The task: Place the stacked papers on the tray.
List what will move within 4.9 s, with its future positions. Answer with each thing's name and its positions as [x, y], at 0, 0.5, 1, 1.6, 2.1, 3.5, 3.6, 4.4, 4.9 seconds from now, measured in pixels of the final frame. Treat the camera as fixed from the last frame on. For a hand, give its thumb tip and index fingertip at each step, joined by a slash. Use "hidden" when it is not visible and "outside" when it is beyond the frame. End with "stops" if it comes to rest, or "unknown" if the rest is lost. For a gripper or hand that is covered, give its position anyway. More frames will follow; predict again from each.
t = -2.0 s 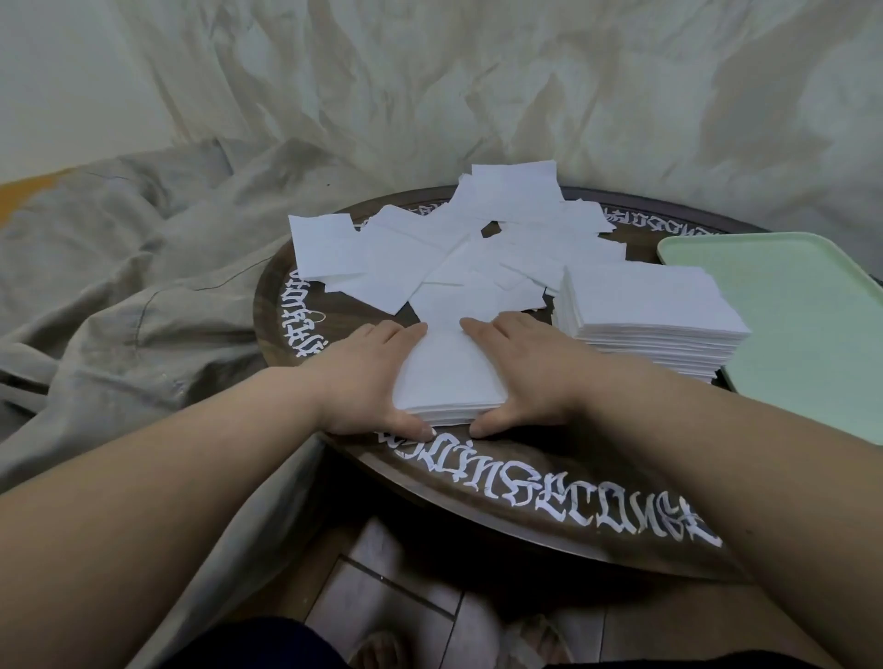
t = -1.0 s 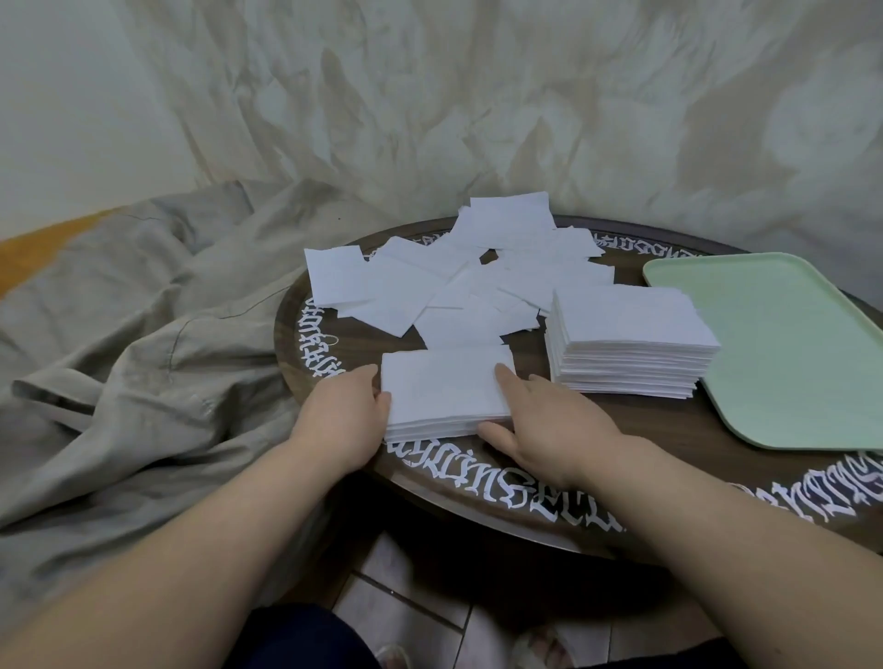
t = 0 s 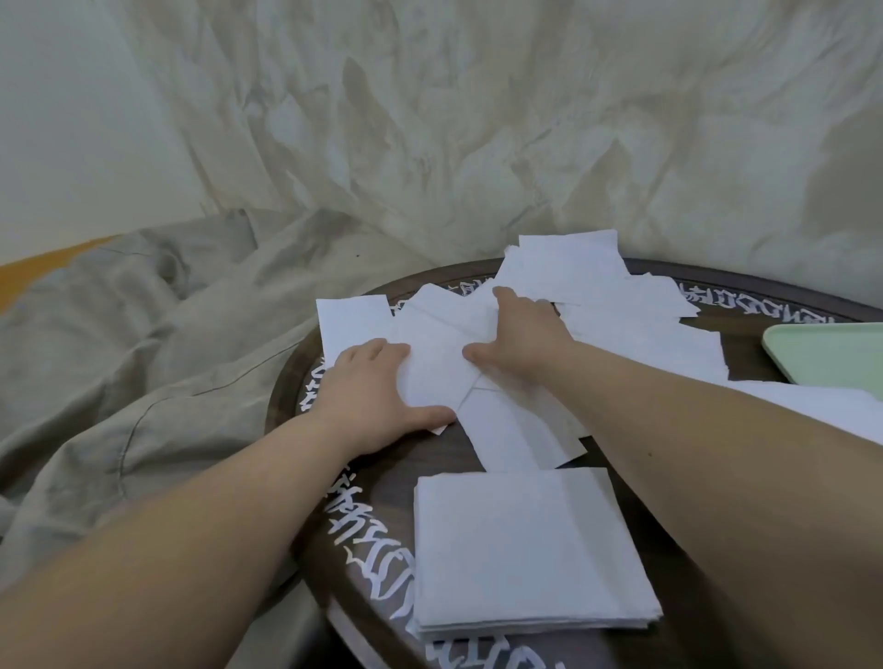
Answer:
bunch of white paper napkins: [430, 361] [422, 360] [423, 356] [412, 354] [432, 319] [442, 467] [446, 470] [489, 475] [487, 470]
left hand: [451, 408]/[405, 339] [420, 392]/[384, 349] [437, 409]/[408, 360] [450, 434]/[423, 357] [391, 365]/[374, 355] [461, 494]/[472, 449] [457, 490]/[467, 447] [491, 504]/[504, 459] [493, 490]/[510, 462]
right hand: [468, 345]/[498, 300] [478, 358]/[499, 342] [496, 332]/[514, 361] [479, 375]/[438, 336] [536, 302]/[528, 315] [561, 618]/[531, 499] [594, 642]/[530, 494] [557, 523]/[569, 468] [646, 441]/[626, 448]

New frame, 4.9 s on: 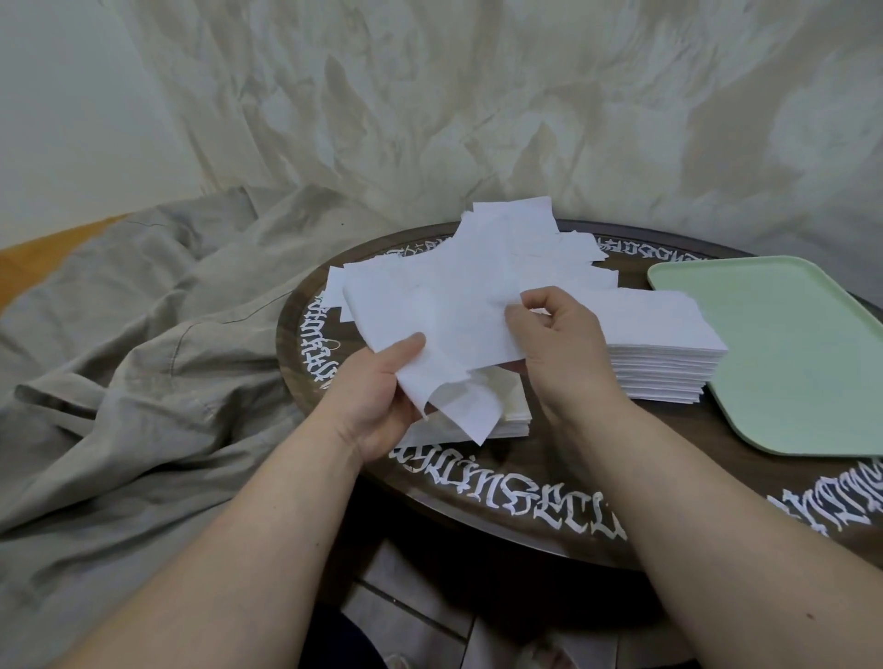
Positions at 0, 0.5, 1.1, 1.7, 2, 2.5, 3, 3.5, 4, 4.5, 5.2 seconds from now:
bunch of white paper napkins: [421, 331] [298, 318] [414, 330] [435, 354] [432, 351] [430, 347] [394, 327] [394, 336] [415, 321] [477, 354] [458, 382]
white paper napkin: [469, 310] [447, 388] [500, 404] hidden hidden hidden hidden hidden hidden hidden hidden
white paper napkin: hidden hidden hidden hidden hidden [479, 358] [474, 354] [486, 339] [490, 382] hidden hidden
left hand: [424, 340]/[437, 328] [306, 332]/[297, 317] [408, 329]/[411, 306] [410, 338]/[416, 324] [416, 335]/[426, 321] [409, 339]/[422, 325] [395, 334]/[396, 311] [395, 353]/[397, 338] [441, 333]/[421, 320] [456, 390]/[449, 361] [405, 372]/[388, 354]
right hand: [511, 304]/[501, 310] [506, 392]/[484, 401] [497, 345]/[492, 342] [501, 343]/[501, 342] [483, 335]/[480, 336] [498, 338]/[510, 351] [479, 375]/[479, 366] [535, 346]/[515, 329] [505, 313]/[508, 307] [532, 322]/[538, 318] [531, 394]/[535, 382]

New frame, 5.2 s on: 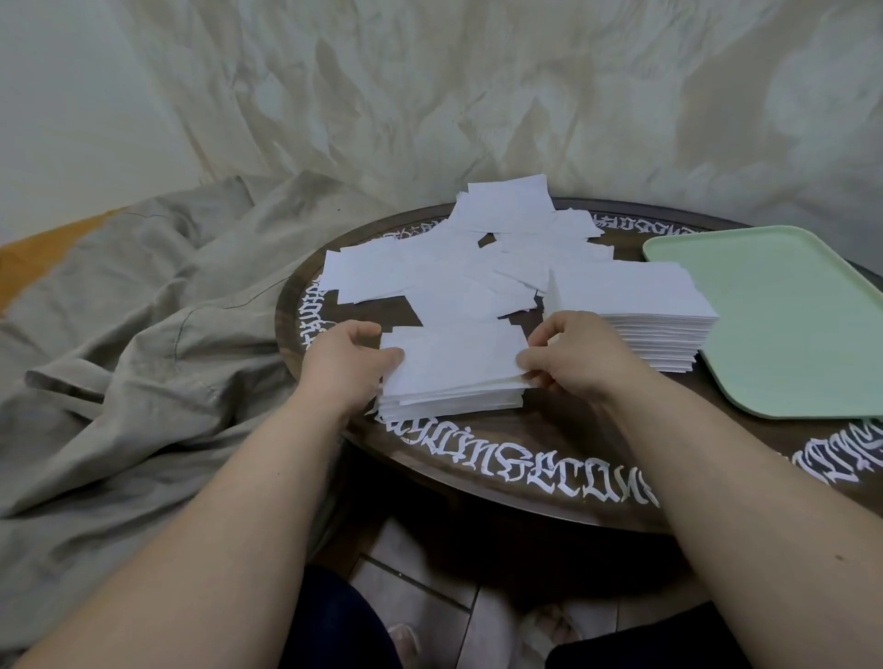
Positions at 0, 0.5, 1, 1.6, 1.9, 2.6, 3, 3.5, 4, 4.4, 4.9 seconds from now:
left hand: [400, 348]/[384, 331] [389, 346]/[379, 326] [394, 400]/[388, 380] [384, 406]/[378, 392] [392, 399]/[386, 394] [384, 367]/[387, 370] [385, 370]/[393, 376] [385, 376]/[391, 381] [386, 382]/[391, 385] [385, 385]/[390, 389] [404, 389]/[401, 374]
right hand: [524, 365]/[528, 354] [521, 348]/[531, 352] [507, 385]/[507, 358] [513, 390]/[514, 373] [513, 384]/[511, 379] [523, 339]/[516, 347] [527, 362]/[524, 366] [525, 360]/[520, 366] [521, 372]/[518, 376] [517, 386]/[517, 383] [524, 354]/[519, 358]

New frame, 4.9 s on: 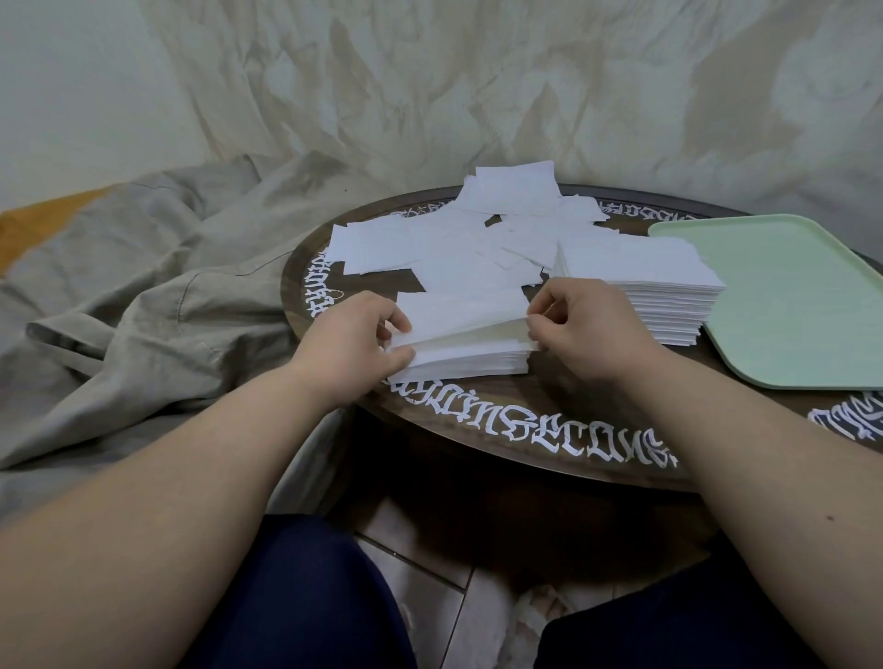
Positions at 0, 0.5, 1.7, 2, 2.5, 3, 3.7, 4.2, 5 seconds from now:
bunch of white paper napkins: [461, 314] [474, 321] [454, 298] [453, 320] [453, 320] [450, 325] stops
left hand: [411, 349]/[408, 333] [412, 357]/[410, 352] [377, 319]/[383, 316] [391, 355]/[390, 348] [411, 360]/[406, 334] [411, 370]/[398, 362] [413, 378]/[399, 345] [394, 372]/[389, 349] [420, 334]/[424, 295]
right hand: [532, 316]/[527, 320] [548, 334]/[543, 338] [524, 310]/[519, 311] [521, 340]/[517, 343] [510, 340]/[519, 326] [505, 355]/[515, 352] [503, 360]/[509, 340] [500, 364]/[506, 346] [489, 320]/[485, 294]

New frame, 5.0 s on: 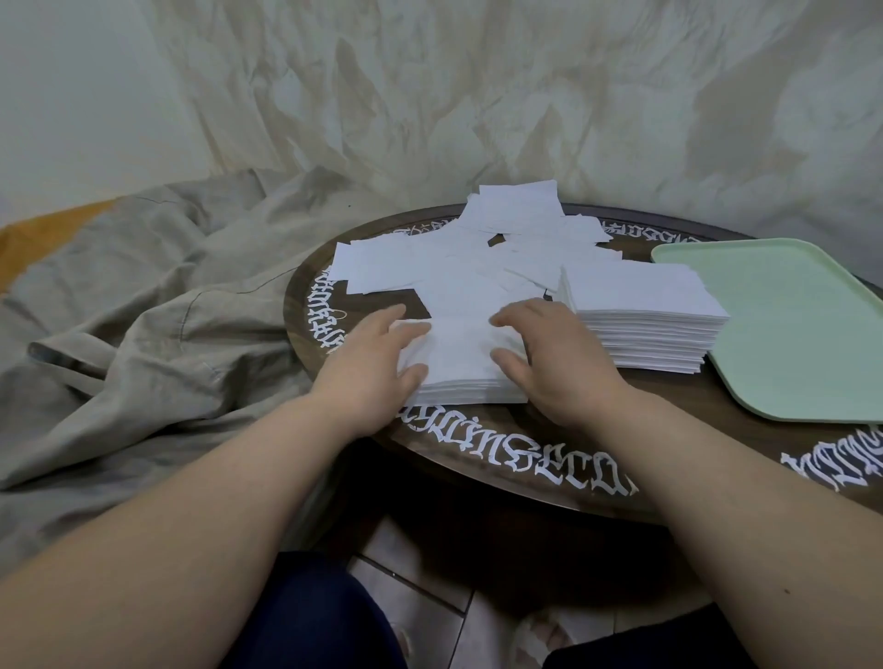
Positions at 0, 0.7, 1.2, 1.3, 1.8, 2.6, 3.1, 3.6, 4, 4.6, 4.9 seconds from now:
larger bunch of white paper napkins: [453, 276] [453, 276] [428, 259] [425, 256] [416, 212] [424, 211] [433, 217] [442, 293] [406, 312] [340, 309] [294, 285]
white paper napkin: hidden hidden hidden hidden hidden hidden hidden hidden [503, 273] [479, 299] [450, 339]
left hand: [423, 360]/[428, 319] [387, 295]/[384, 267] [391, 281]/[393, 270] [389, 281]/[393, 271] [441, 215]/[447, 239] [417, 201]/[423, 191] [408, 204]/[416, 198] [412, 270]/[416, 264] [378, 301]/[381, 292] [331, 301]/[331, 291] [283, 291]/[285, 281]
right hand: [493, 348]/[489, 320] [454, 275]/[464, 255] [469, 285]/[470, 279] [475, 277]/[476, 276] [435, 241]/[431, 243] [467, 181]/[493, 187] [470, 176]/[473, 190] [522, 241]/[521, 248] [514, 292]/[517, 299] [531, 298]/[523, 291] [508, 332]/[507, 328]

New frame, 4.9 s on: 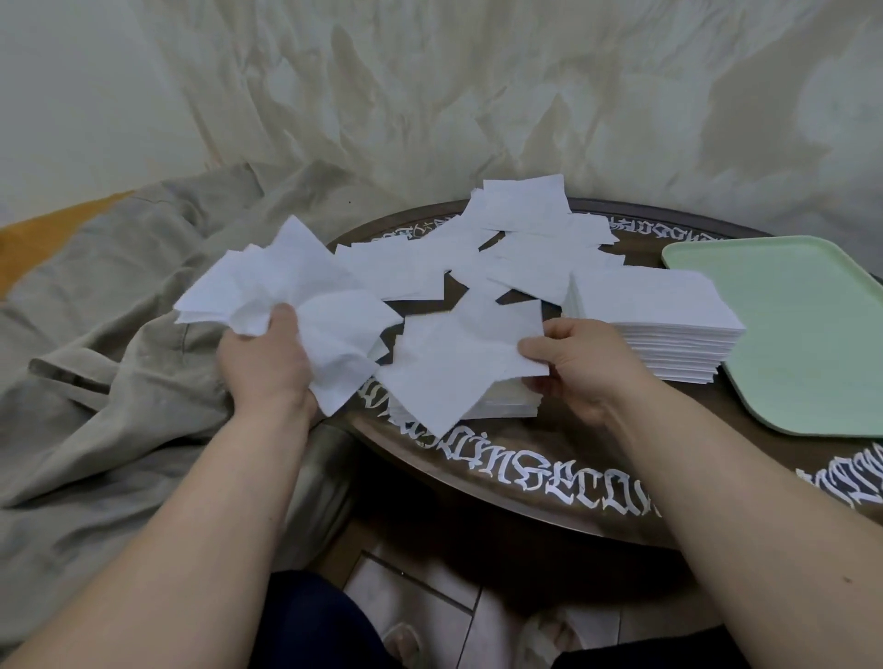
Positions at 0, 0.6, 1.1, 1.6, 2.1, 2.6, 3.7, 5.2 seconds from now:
larger bunch of white paper napkins: [297, 303] [349, 297] [341, 307] [340, 307] [438, 360] [349, 327] [440, 393] [346, 322]
white paper napkin: [458, 359] [459, 380] [454, 382] [476, 352] [525, 377] hidden hidden hidden
left hand: [285, 308]/[287, 300] [337, 291]/[335, 286] [330, 301]/[325, 295] [329, 298]/[326, 296] [423, 316]/[422, 328] [328, 299]/[337, 304] [439, 367]/[444, 359] [320, 289]/[320, 286]
right hand: [517, 347]/[516, 343] [499, 360]/[522, 347] [513, 352]/[518, 341] [541, 352]/[522, 341] [492, 295]/[491, 291] [550, 330]/[556, 315] [507, 327]/[505, 327] [534, 353]/[552, 341]

